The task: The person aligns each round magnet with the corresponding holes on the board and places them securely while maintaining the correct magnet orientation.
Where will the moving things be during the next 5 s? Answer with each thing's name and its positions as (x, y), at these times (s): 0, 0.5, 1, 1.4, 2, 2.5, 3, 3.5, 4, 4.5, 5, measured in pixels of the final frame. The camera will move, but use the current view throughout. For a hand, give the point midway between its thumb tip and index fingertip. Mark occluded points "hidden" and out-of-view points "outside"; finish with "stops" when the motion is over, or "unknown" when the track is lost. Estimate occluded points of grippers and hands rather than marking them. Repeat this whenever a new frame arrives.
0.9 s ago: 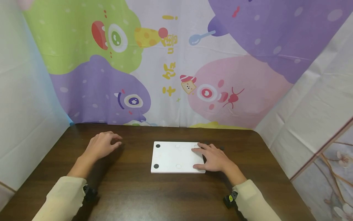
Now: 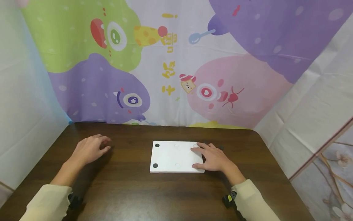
round black magnet: hidden (99, 154) (99, 154) (99, 154) (99, 155) (99, 155) (99, 155) (102, 153) (107, 153) (113, 152) (119, 150)
left hand: (113, 144) (110, 151) (109, 154) (107, 155) (106, 156) (105, 156) (106, 155) (108, 153) (113, 152) (118, 152) (124, 150)

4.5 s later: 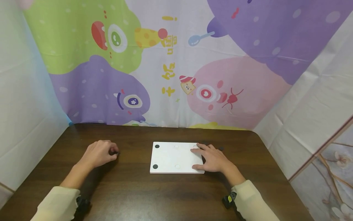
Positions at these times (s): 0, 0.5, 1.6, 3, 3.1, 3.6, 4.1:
round black magnet: (113, 153) (119, 151) (133, 147) (149, 146) (150, 146) (158, 145) (162, 142)
left hand: (118, 152) (124, 151) (136, 147) (150, 146) (152, 146) (158, 144) (162, 142)

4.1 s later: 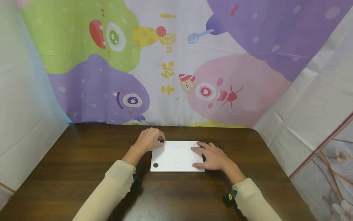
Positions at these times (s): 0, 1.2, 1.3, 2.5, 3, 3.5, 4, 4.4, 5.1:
round black magnet: (162, 141) (172, 141) (173, 141) (177, 145) stops
left hand: (162, 141) (173, 140) (173, 140) (176, 144) (176, 144) (176, 144) (176, 144) (176, 144) (173, 147)

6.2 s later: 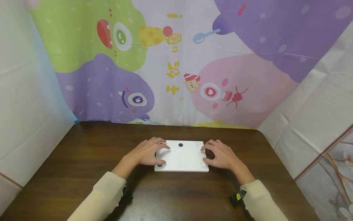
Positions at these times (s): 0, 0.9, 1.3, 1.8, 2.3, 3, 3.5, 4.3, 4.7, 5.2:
right hand: (200, 153) (208, 152) (211, 150) (214, 149) (215, 152) (216, 156) (217, 157) stops

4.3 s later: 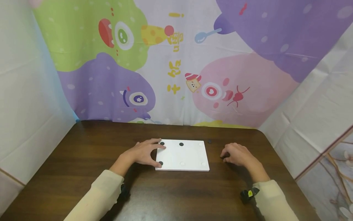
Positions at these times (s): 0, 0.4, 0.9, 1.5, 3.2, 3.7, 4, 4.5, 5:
round black magnet: (224, 157) (226, 156) (225, 157) (225, 155) (215, 154) (210, 154) (207, 154) (202, 154) (196, 156)
right hand: (219, 158) (219, 158) (219, 158) (218, 156) (209, 154) (205, 154) (202, 154) (197, 155) (192, 156)

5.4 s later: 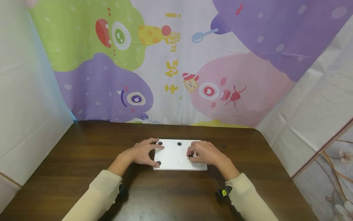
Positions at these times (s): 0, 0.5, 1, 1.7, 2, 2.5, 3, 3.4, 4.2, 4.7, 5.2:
round black magnet: (191, 156) (187, 157) (183, 159) (181, 162) stops
right hand: (187, 156) (183, 158) (180, 158) (179, 162) (178, 162) (178, 162) (178, 161) (177, 159) (177, 158) (181, 154) (185, 152)

